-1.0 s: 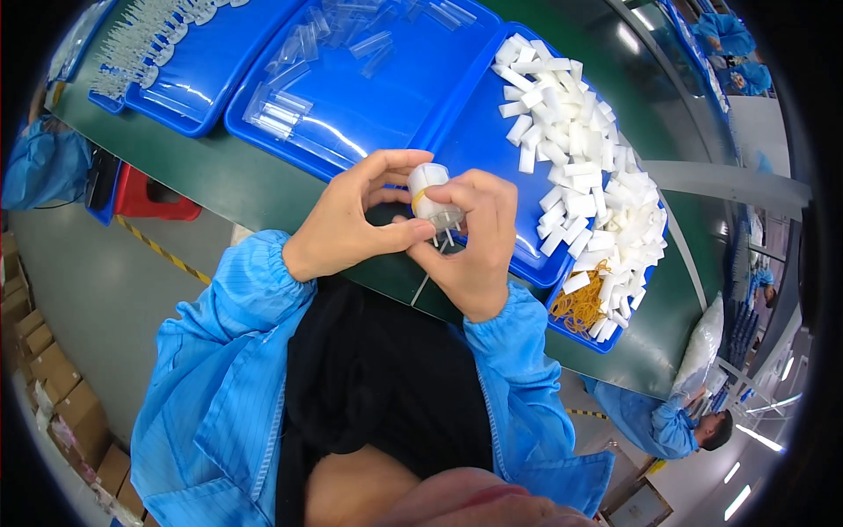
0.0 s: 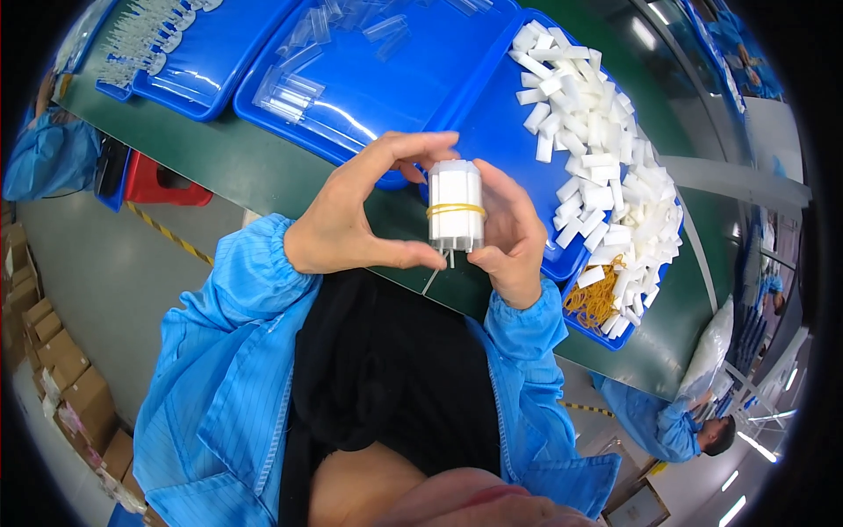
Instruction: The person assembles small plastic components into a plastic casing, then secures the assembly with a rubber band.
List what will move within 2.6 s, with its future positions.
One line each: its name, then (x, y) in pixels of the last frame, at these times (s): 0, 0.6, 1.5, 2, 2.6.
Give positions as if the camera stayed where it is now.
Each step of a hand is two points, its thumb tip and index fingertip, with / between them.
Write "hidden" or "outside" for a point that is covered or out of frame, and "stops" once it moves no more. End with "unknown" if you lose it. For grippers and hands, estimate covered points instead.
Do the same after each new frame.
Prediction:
white cylindrical plastic assembly with yellow rubber band: (456, 207) (422, 202) (403, 179) (411, 192) (409, 186)
metal tweezers: hidden hidden (538, 165) (493, 172) (493, 165)
left hand: (438, 261)/(453, 155) (435, 226)/(435, 177) (434, 201)/(433, 139) (432, 212)/(450, 146) (429, 208)/(446, 146)
right hand: (463, 264)/(478, 162) (490, 182)/(470, 158) (524, 167)/(537, 145) (489, 172)/(493, 152) (478, 171)/(492, 149)

